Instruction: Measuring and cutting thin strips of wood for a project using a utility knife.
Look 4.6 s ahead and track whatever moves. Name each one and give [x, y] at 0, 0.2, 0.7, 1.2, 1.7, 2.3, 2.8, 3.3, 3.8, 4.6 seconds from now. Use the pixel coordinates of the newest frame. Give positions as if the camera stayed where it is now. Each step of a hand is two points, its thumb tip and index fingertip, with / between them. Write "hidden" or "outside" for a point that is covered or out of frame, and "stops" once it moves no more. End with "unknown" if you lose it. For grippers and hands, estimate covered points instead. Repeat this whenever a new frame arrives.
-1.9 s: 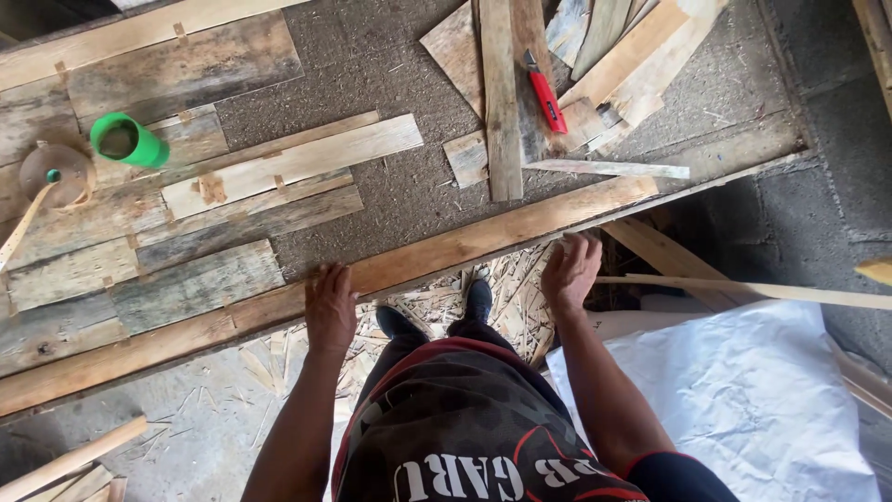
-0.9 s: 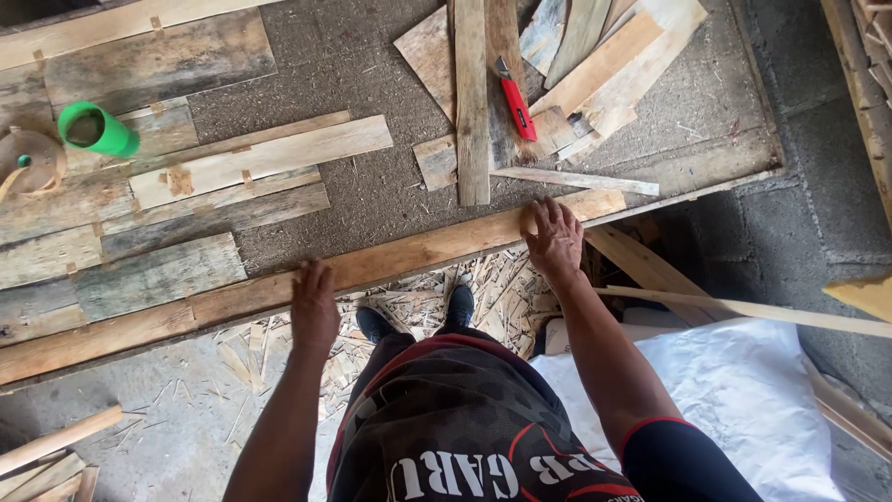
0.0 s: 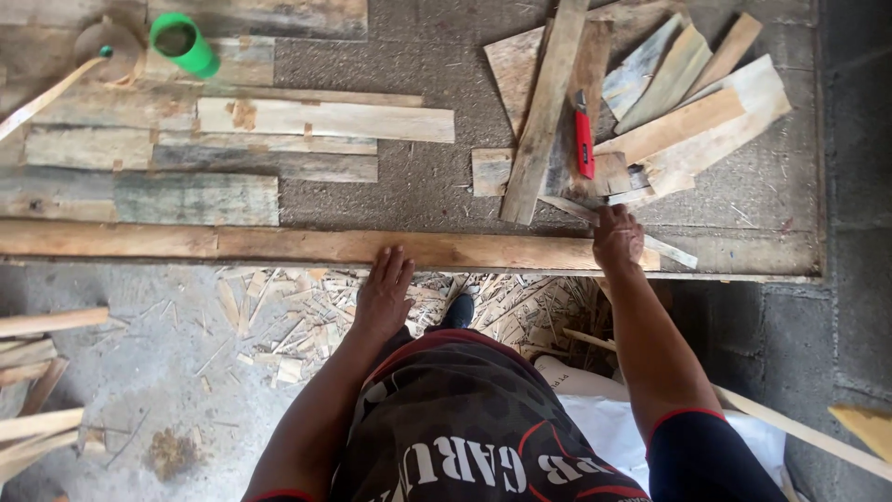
narrow white wood strip: [623, 231] [623, 234] [660, 228] [650, 211] [650, 211] [650, 211] hidden hidden hidden hidden
left hand: [412, 300]/[409, 260] [412, 303]/[407, 257] [406, 311]/[398, 258] [403, 314]/[392, 267] [330, 349]/[313, 338] [212, 423]/[207, 422] [232, 440]/[235, 443] [226, 426]/[237, 430] [4, 420]/[25, 418] outside
right hand: [594, 225]/[596, 213] [595, 223]/[601, 210] [647, 223]/[652, 208] [529, 200]/[547, 175] [477, 225]/[489, 201] [232, 280]/[232, 279] [161, 291]/[147, 283] [78, 269]/[75, 267] [27, 297]/[36, 289] [91, 250]/[112, 241]

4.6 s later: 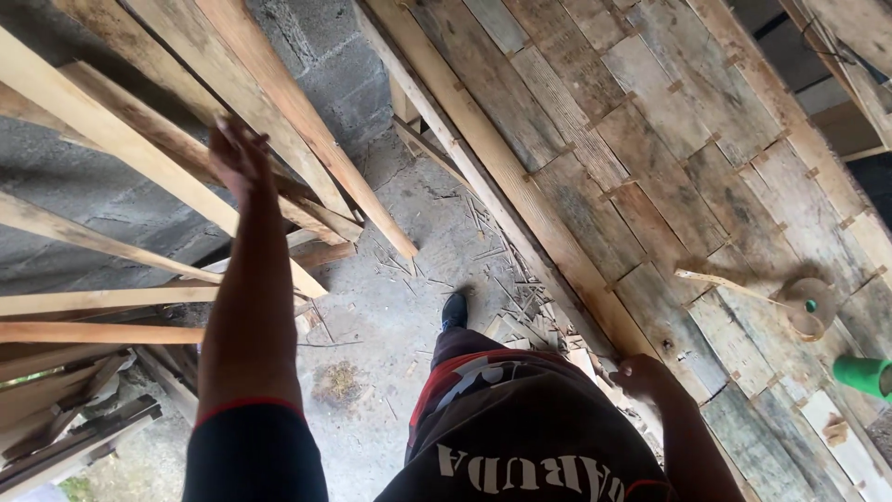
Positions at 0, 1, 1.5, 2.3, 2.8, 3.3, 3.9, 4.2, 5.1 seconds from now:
long pale veneer strip with dark stains: [230, 84] [206, 41] [165, 31] [191, 43] [570, 148] [774, 427] outside outside outside
left hand: [219, 115]/[238, 116] [161, 14]/[159, 32] [101, 22]/[109, 31] outside [575, 120]/[579, 80] [820, 460]/[856, 447] outside outside outside
right hand: [610, 376]/[622, 383] [607, 363]/[621, 371] [603, 361]/[612, 373] [614, 358]/[624, 376] [609, 360]/[612, 363] [667, 422]/[671, 408] outside outside outside

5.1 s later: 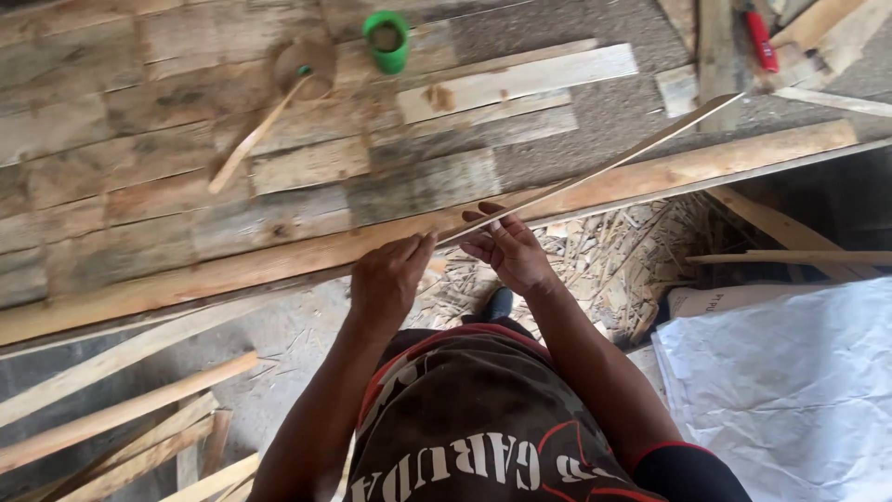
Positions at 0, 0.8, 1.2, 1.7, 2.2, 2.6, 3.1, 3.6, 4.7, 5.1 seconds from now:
long pale veneer strip with dark stains: [411, 248] [488, 188] [468, 148] [469, 150] [546, 148] [605, 155] [637, 142] [621, 144] [622, 127] [605, 119]
left hand: [420, 258]/[432, 231] [486, 205]/[484, 184] [454, 156]/[456, 138] [479, 150]/[478, 148] [573, 160]/[591, 100] [624, 170]/[598, 131] [649, 154]/[621, 145] [602, 145]/[586, 160] [635, 155]/[597, 125] [606, 151]/[583, 101]
right hand: [498, 219]/[482, 202] [623, 139]/[588, 134] [656, 98]/[616, 106] [653, 93]/[615, 110] [657, 101]/[625, 124] [707, 93]/[676, 100] [731, 68]/[701, 71] [713, 62]/[704, 66] [714, 49]/[706, 56] [696, 59]/[689, 66]

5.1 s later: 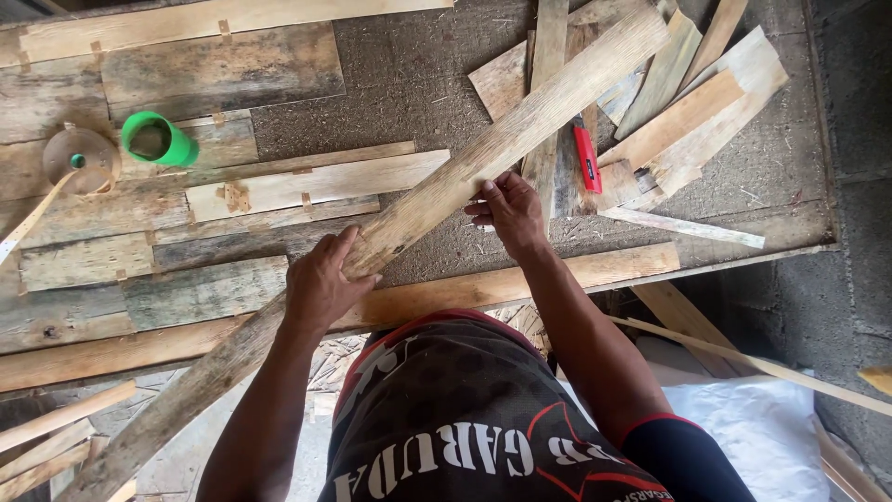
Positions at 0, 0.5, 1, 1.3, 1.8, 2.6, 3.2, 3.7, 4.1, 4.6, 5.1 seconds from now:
red utility knife: [587, 156] [587, 156] [587, 156] [584, 170] [592, 208] [504, 214] [505, 182] [541, 89] [550, 69] [570, 94] [594, 118]
long pale veneer strip with dark stains: [374, 247] [348, 250] [339, 238] [333, 226] [311, 224] [307, 206] [338, 206] [402, 186] [424, 197] [448, 184] [469, 161]
narrow white wood strip: [683, 227] [683, 227] [683, 227] [693, 233] [698, 214] [714, 219] [714, 219] [714, 219] [714, 219] hidden hidden
gray-tan wood slat: [548, 70] [548, 70] [548, 70] [548, 70] [537, 154] [523, 159] [557, 175] [578, 200] stops
wide stained veneer sheet: [502, 81] [502, 81] [502, 81] [502, 81] [502, 81] [502, 81] [502, 81] [584, 55] [596, 52] [623, 91] [690, 34]
dark brown-gray veneer piece: [569, 160] [569, 160] [569, 160] [569, 160] [577, 166] [571, 168] [564, 158] [560, 180] [560, 180] [574, 189] [567, 185]
blue-white veneer scrap: [623, 93] [623, 93] [623, 93] [623, 93] [638, 76] [638, 75] [638, 75] [638, 75] [658, 77] [683, 117] [662, 127]
greenish veneer scrap: [662, 74] [662, 74] [662, 74] [662, 74] [659, 85] [669, 82] [669, 82] [669, 82] [683, 87] [705, 131] [695, 133]
short brown wood strip: [716, 38] [716, 38] [716, 38] [716, 38] [715, 39] [722, 42] [722, 42] [722, 42] [733, 63] [754, 130] [745, 131]
orange-tan wood strip: [672, 121] [672, 121] [672, 121] [674, 143] [660, 149] [664, 153] [664, 153] [664, 153] [687, 137] [698, 174] [672, 187]
wide white veneer piece: [718, 120] [718, 120] [718, 120] [718, 139] [712, 131] [717, 133] [717, 133] [717, 133] [733, 131] [749, 188] [723, 199]
small square gray-tan scrap: [492, 206] [492, 206] [492, 206] [492, 206] [484, 229] stops
small pinkish wood scrap: [616, 184] [616, 184] hidden hidden hidden [595, 238] [628, 228] stops
left hand: [377, 280]/[352, 224] [355, 279]/[341, 233] [355, 267]/[331, 213] [352, 255]/[322, 202] [333, 257]/[288, 202] [326, 234]/[291, 185] [353, 235]/[325, 185] [418, 222]/[369, 174] [437, 234]/[389, 185] [461, 221]/[415, 171] [488, 187]/[452, 155]
right hand: [487, 182]/[482, 188] [564, 172]/[596, 142] [579, 183]/[596, 159] [583, 191]/[598, 174] [578, 212]/[597, 219] [515, 207]/[498, 198] [512, 192]/[509, 178] [551, 91]/[546, 81] [551, 85]/[552, 50] [575, 111]/[578, 92] [582, 131]/[588, 125]

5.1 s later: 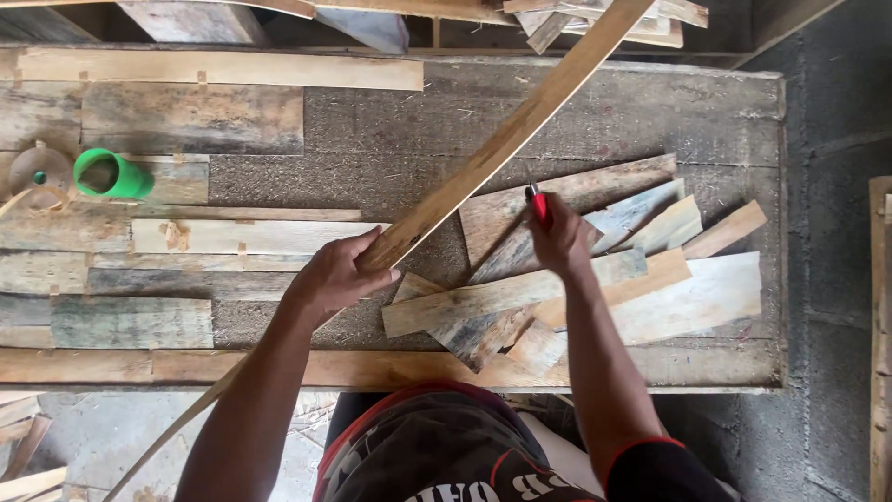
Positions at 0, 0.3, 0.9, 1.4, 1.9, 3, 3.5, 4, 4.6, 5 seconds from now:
red utility knife: [539, 206] [509, 230] [591, 198] [579, 184] [539, 214] [520, 225] [525, 140] [527, 118] [535, 108] [544, 92]
long pale veneer strip with dark stains: [390, 244] [419, 234] [436, 214] [422, 197] [405, 159] [413, 79] [402, 94] [414, 104] [410, 88] [413, 82]
left hand: [398, 278]/[380, 231] [431, 265]/[414, 213] [443, 241]/[426, 211] [422, 218]/[412, 183] [418, 188]/[414, 142] [449, 104]/[456, 66] [445, 118]/[453, 82] [449, 112]/[458, 92] [445, 109]/[450, 71] [440, 99]/[455, 70]
right hand: [527, 217]/[536, 210] [490, 234]/[505, 194] [565, 203]/[564, 189] [557, 185]/[557, 178] [530, 223]/[546, 207] [522, 231]/[527, 219] [528, 141]/[535, 133] [531, 117]/[539, 89] [566, 119]/[545, 82] [549, 105]/[552, 65]

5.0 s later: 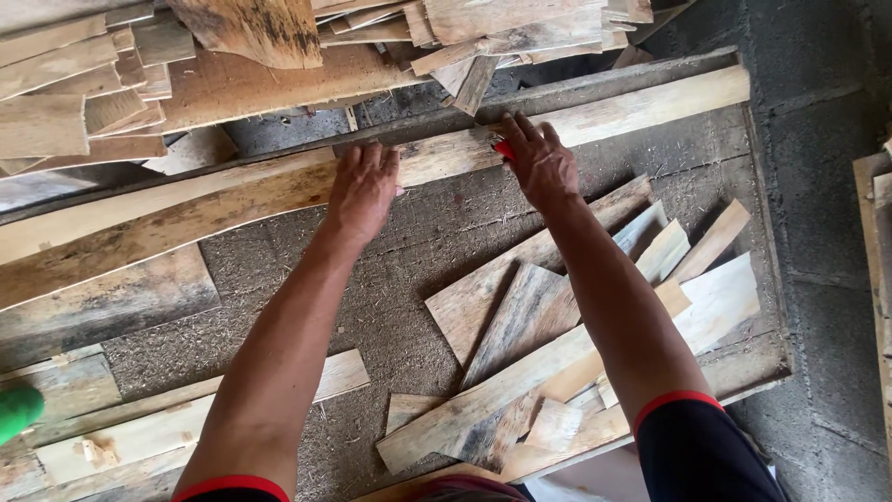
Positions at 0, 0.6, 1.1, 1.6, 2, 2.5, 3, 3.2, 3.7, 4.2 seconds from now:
red utility knife: [502, 148] [497, 166] [492, 181] [514, 160] [521, 165] [519, 157] stops
long pale veneer strip with dark stains: [341, 173] [351, 201] [319, 212] [341, 207] [378, 205] [364, 195] [358, 190] stops
left hand: [381, 183]/[390, 146] [349, 184]/[350, 196] [355, 181]/[343, 187] [357, 238]/[329, 185] [323, 248]/[304, 213] [320, 242]/[290, 194] [338, 222]/[321, 184] [339, 222]/[322, 186] stops
right hand: [511, 161]/[506, 114] [513, 157]/[512, 158] [492, 205]/[488, 147] [519, 181]/[511, 129] [522, 184]/[515, 137] [514, 180]/[515, 125] [506, 177]/[503, 124] [503, 176]/[498, 126] [508, 172]/[503, 128] [511, 173]/[502, 129]

